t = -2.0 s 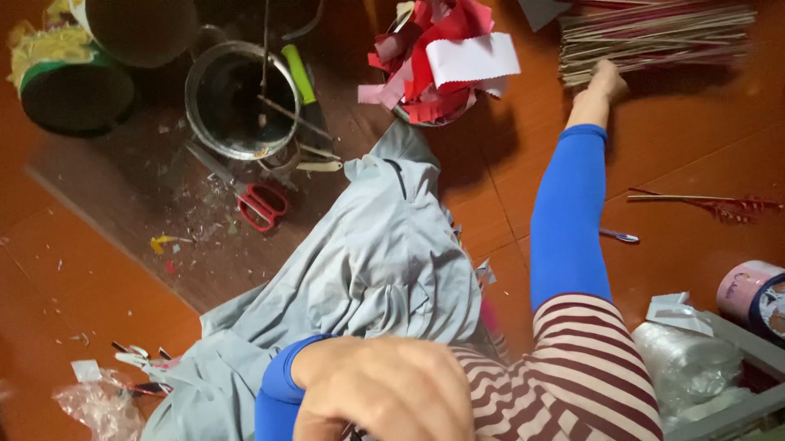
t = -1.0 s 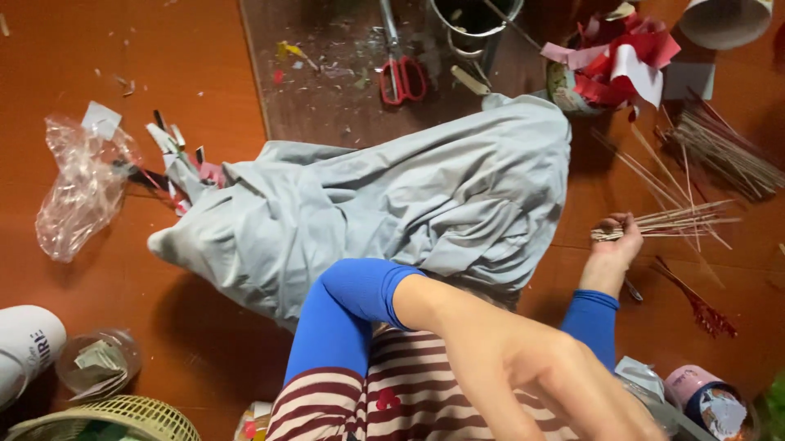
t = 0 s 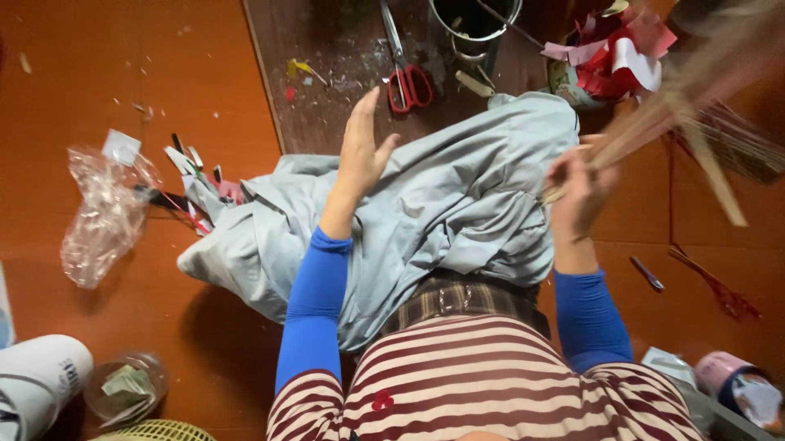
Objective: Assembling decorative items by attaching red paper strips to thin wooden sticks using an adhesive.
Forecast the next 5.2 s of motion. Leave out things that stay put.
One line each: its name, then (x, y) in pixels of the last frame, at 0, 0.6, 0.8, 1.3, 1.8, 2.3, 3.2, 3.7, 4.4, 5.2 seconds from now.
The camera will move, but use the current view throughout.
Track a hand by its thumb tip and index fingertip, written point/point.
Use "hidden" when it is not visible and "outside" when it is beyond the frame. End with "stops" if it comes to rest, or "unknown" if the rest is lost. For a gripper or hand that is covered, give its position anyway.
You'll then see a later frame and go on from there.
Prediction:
bundle of thin wooden sticks: (656, 113) (358, 100) (350, 100) (270, 116) (235, 126) (153, 146) (307, 108) (335, 141) (589, 12) (547, 45)
left hand: (394, 138)/(377, 93) (348, 134)/(339, 132) (325, 127)/(291, 132) (324, 134)/(317, 107) (272, 127)/(273, 125) (230, 145)/(230, 139) (339, 117)/(324, 107) (362, 146)/(354, 131) (299, 123)/(296, 106) (304, 130)/(307, 119)
right hand: (577, 150)/(586, 140) (401, 190)/(392, 180) (398, 189)/(389, 180) (357, 182)/(350, 165) (370, 121)/(339, 98) (371, 126)/(365, 123) (333, 153)/(317, 127) (332, 161)/(326, 139) (539, 3)/outside (652, 41)/(669, 40)

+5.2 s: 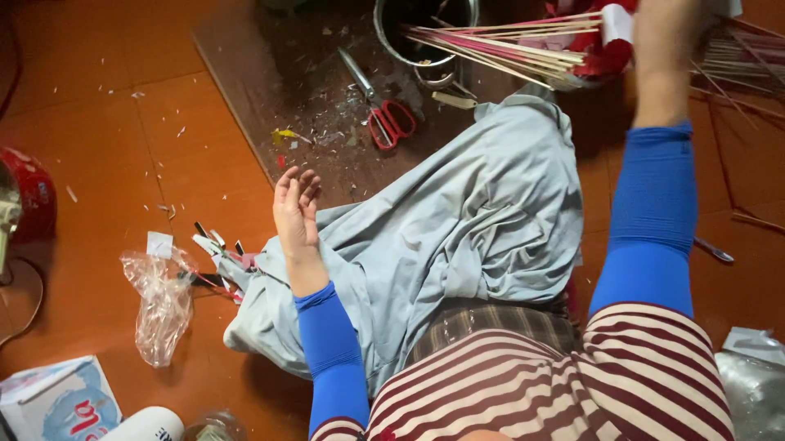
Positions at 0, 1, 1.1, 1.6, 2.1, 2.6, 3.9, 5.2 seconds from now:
round tin of red and pink paper scraps: (601, 47) outside outside (343, 141) (325, 154) stops
white paper strip with zigzag edge: (617, 22) outside outside (377, 100) (341, 108) (349, 107) (348, 178) (310, 184)
wide red paper strip: hidden hidden hidden (328, 139) (301, 147) (284, 187) (305, 170) (339, 177)
wide red paper strip: hidden hidden hidden hidden (319, 94) (319, 94) (319, 94) (399, 48)
left hand: (291, 181)/(292, 170) (279, 176)/(284, 167) (281, 176)/(285, 167) (299, 178)/(297, 170) (327, 171)/(314, 159) (302, 201)/(266, 178) (307, 184)/(300, 158) (294, 200)/(303, 183)

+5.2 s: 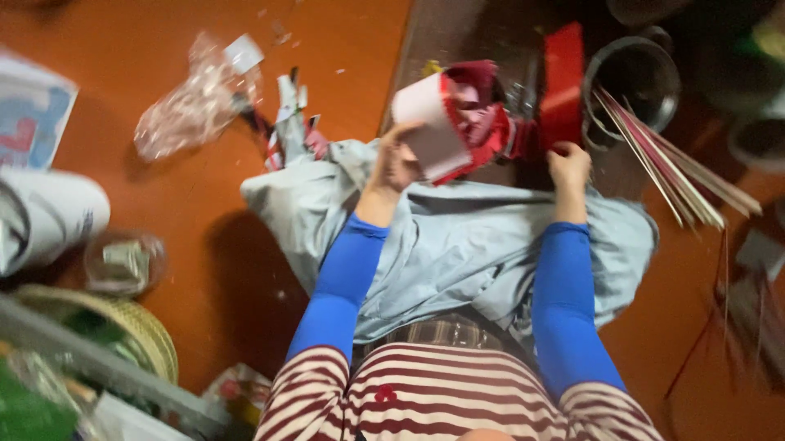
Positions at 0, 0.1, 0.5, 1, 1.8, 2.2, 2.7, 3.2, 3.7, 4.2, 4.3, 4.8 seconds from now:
white paper strip with zigzag edge: (429, 125) (436, 128) (432, 106) (466, 109) (477, 114) (462, 128) (413, 142) hidden hidden hidden hidden hidden
wide red paper strip: (459, 141) (462, 137) (466, 167) (471, 160) hidden hidden hidden hidden hidden hidden hidden hidden
wide red paper strip: (562, 86) (566, 86) (535, 99) (399, 128) hidden hidden hidden hidden hidden (90, 308) stops
left hand: (408, 126)/(423, 119) (402, 129)/(427, 121) (442, 102)/(461, 101) (480, 92)/(501, 98) (484, 126)/(477, 103) (458, 155)/(432, 113) (389, 164)/(365, 125) (99, 255)/(86, 256) (85, 308)/(75, 315) (229, 161)/(219, 157) (312, 131)/(308, 127) (429, 141)/(412, 137)
right hand: (550, 152)/(558, 145) (551, 148)/(560, 140) (541, 115)/(555, 105) (460, 170)/(446, 160) (482, 125)/(485, 101) (474, 128)/(479, 117) (419, 152)/(440, 116) (461, 145)/(461, 131) (430, 174)/(426, 163) (452, 182)/(458, 181) (458, 181)/(462, 180) (449, 195)/(438, 187)

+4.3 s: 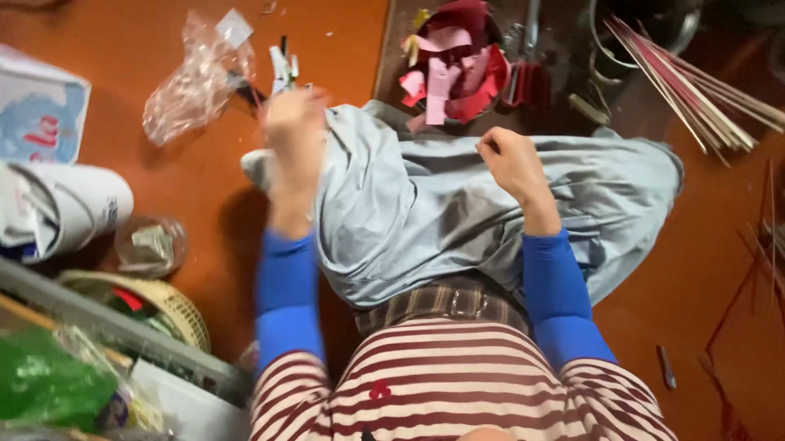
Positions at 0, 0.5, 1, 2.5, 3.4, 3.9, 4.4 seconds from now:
narrow fringed red paper strip: hidden (416, 81) (423, 85) (443, 126) (425, 108) (425, 109) (437, 105)
left hand: (319, 106)/(315, 102) (444, 106)/(425, 103) (428, 95)/(426, 92) (434, 102)/(431, 70) (431, 101)/(432, 91) (430, 94)/(429, 89) (429, 92)/(429, 84)
right hand: (477, 147)/(481, 146) (468, 164)/(456, 156) (530, 269)/(505, 278) (460, 143)/(454, 141) (624, 37)/(625, 30) (630, 81)/(627, 80) (489, 136)/(485, 122)

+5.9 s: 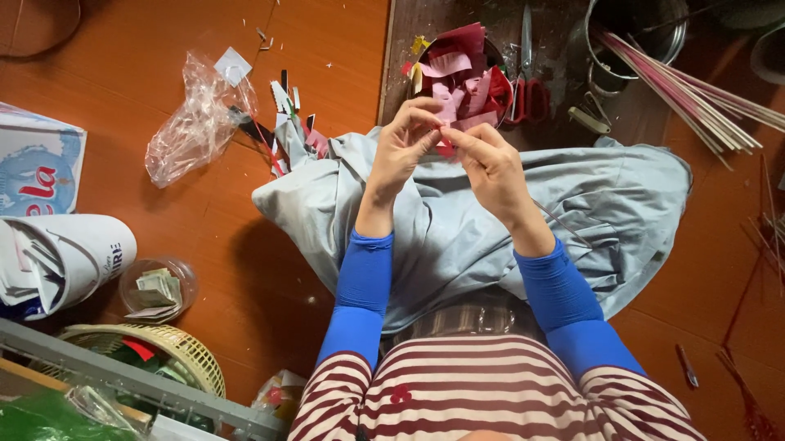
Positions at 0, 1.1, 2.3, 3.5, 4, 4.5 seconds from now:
narrow fringed red paper strip: (444, 138) (427, 131) (415, 114) (398, 102) (400, 97) (394, 81)
single thin wooden stick: (472, 147) (499, 162) (470, 149) (449, 132) (445, 132) (438, 126)
left hand: (439, 132)/(439, 125) (420, 123)/(413, 103) (431, 127)/(422, 115) (438, 128)/(432, 119) (432, 123)/(430, 114) (433, 122)/(429, 115)
right hand: (460, 151)/(445, 128) (464, 145)/(470, 144) (459, 149)/(462, 142) (469, 145)/(472, 142) (460, 146)/(463, 139) (458, 149)/(462, 143)

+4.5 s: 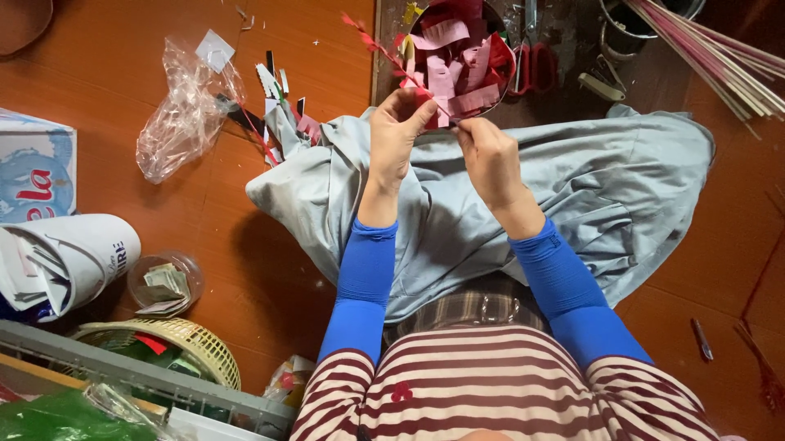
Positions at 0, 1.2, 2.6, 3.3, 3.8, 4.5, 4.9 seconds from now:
narrow fringed red paper strip: (386, 56) (381, 42) (362, 36) (361, 43) (358, 42) (354, 50) (351, 51)
single thin wooden stick: (435, 104) (423, 99) (418, 91) (424, 98) (422, 94) (410, 93) (410, 94)
left hand: (431, 101)/(426, 92) (417, 100)/(412, 94) (412, 88)/(405, 85) (414, 91)/(408, 90) (411, 89)/(405, 89) (405, 91)/(396, 89) (404, 93)/(395, 91)
right hand: (457, 129)/(462, 123) (614, 6)/(610, 14) (549, 86)/(544, 71) (494, 132)/(490, 122) (500, 135)/(494, 122) (625, 22)/(617, 16) (603, 34)/(599, 13)

